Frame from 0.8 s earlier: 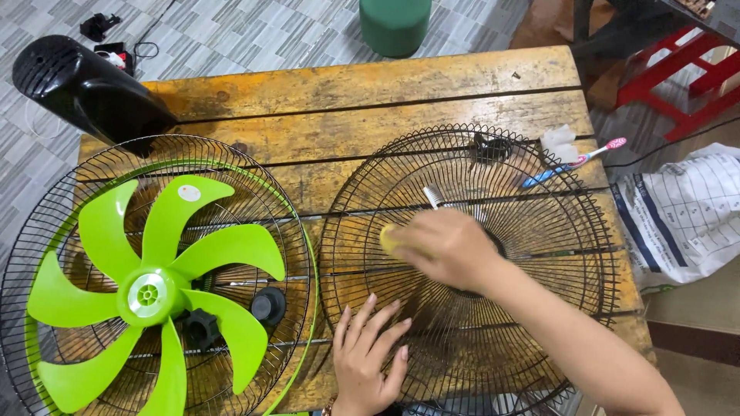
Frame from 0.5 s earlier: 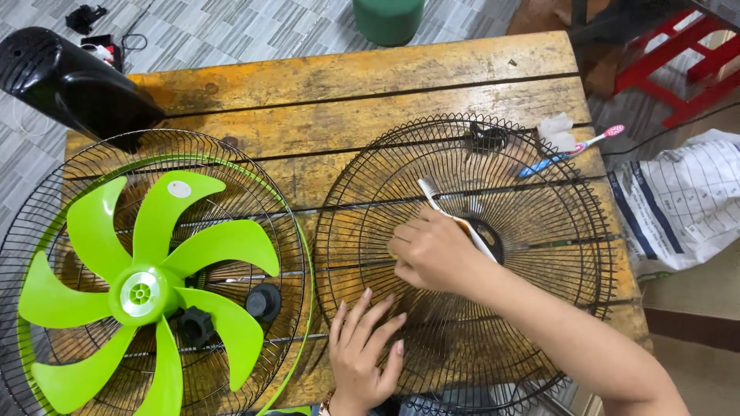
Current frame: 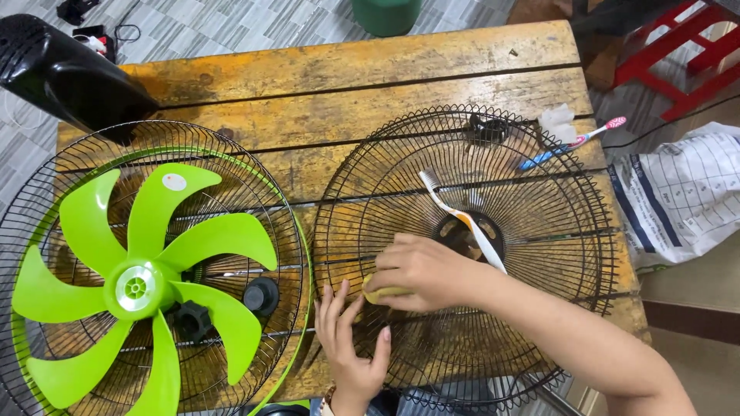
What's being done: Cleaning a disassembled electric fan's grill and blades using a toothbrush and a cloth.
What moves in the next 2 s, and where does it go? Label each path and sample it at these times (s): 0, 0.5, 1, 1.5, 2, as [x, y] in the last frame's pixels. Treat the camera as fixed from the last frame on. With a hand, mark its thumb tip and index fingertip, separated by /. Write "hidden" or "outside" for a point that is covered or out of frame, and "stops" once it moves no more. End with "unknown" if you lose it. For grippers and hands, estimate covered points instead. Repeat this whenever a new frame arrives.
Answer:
small yellow cloth: [378, 290] [384, 284] [385, 285] [388, 284] [394, 283]
right hand: [379, 297]/[374, 289] [383, 289]/[377, 283] [384, 291]/[379, 281] [387, 292]/[381, 281] [393, 290]/[395, 281]

